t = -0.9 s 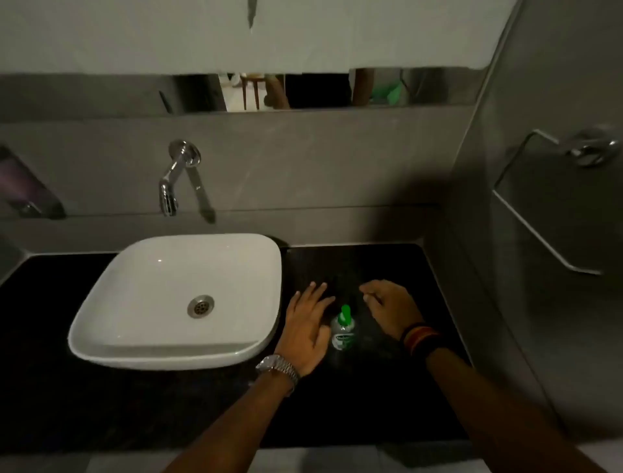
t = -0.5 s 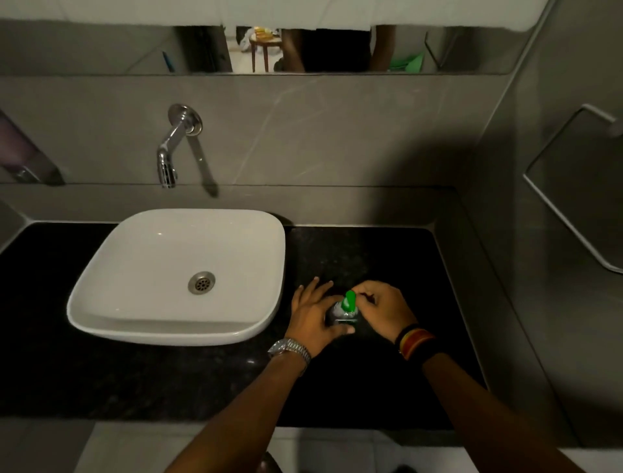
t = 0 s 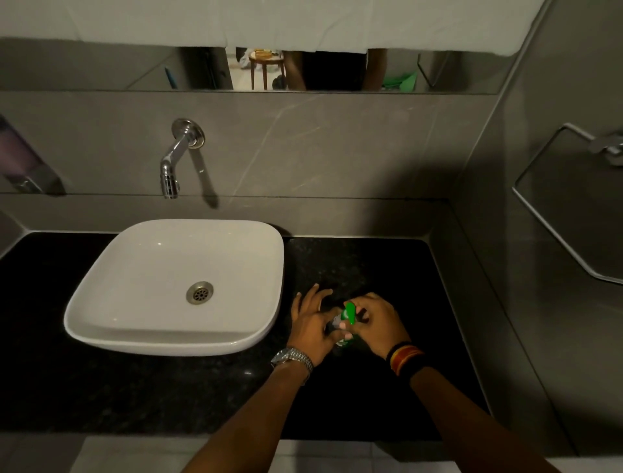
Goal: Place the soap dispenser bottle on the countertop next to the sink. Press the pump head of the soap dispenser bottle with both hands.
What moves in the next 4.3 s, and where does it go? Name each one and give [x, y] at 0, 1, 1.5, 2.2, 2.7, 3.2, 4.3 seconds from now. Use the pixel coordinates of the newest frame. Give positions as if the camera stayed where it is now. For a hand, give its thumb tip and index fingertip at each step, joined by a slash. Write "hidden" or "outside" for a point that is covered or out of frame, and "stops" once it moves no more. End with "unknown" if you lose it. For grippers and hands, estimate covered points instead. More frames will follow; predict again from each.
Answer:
right hand: [339, 327]/[345, 311] [346, 324]/[344, 291] [344, 323]/[367, 279] [337, 323]/[370, 280] [344, 320]/[376, 281] [339, 322]/[368, 283] [336, 325]/[360, 281]

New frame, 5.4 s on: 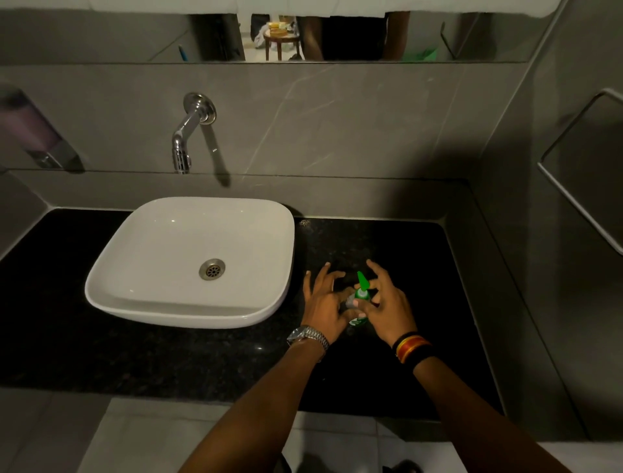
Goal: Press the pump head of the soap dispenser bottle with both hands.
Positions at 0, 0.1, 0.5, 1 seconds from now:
right hand: [352, 303]/[369, 261] [353, 300]/[365, 268] [361, 294]/[354, 271] [363, 288]/[368, 293]

